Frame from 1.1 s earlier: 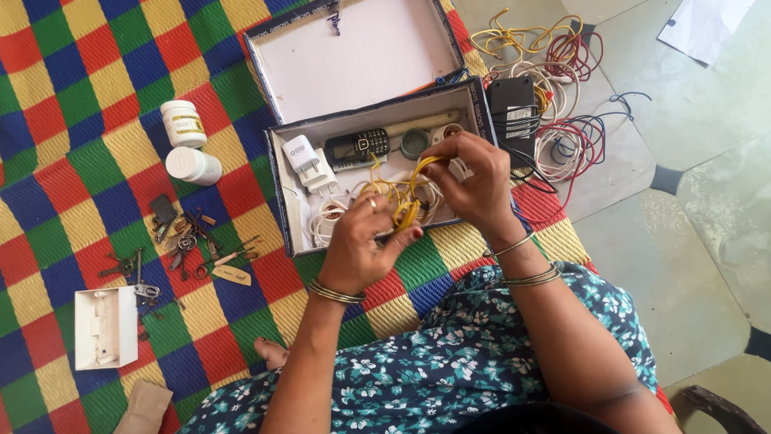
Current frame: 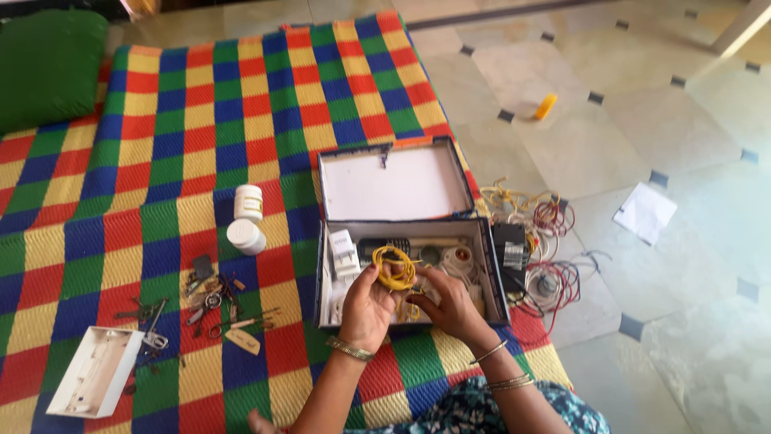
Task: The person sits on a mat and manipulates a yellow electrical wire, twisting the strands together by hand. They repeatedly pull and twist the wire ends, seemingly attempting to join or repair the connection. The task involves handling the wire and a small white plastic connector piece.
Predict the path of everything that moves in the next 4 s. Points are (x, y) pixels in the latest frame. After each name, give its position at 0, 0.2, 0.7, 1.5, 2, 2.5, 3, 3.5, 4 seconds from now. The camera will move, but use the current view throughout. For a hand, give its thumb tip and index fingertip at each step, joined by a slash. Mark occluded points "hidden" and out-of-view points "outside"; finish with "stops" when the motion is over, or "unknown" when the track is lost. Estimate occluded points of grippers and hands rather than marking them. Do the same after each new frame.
coiled yellow wire: (394, 268) (391, 291) (419, 303) (438, 290) (416, 245) (395, 243) (377, 225) (386, 226) (385, 221)
left hand: (372, 268)/(389, 271) (366, 286)/(379, 286) (419, 301)/(418, 305) (444, 312)/(435, 306) (428, 266)/(418, 260) (373, 228)/(395, 236) (376, 233)/(381, 223) (375, 237)/(383, 228) (384, 236)/(387, 221)
right hand: (407, 297)/(410, 270) (427, 294)/(426, 287) (470, 263)/(469, 242) (453, 249)/(457, 245) (462, 216)/(466, 216) (406, 270)/(400, 246) (407, 264)/(388, 244) (427, 237)/(416, 212) (392, 269)/(386, 271)

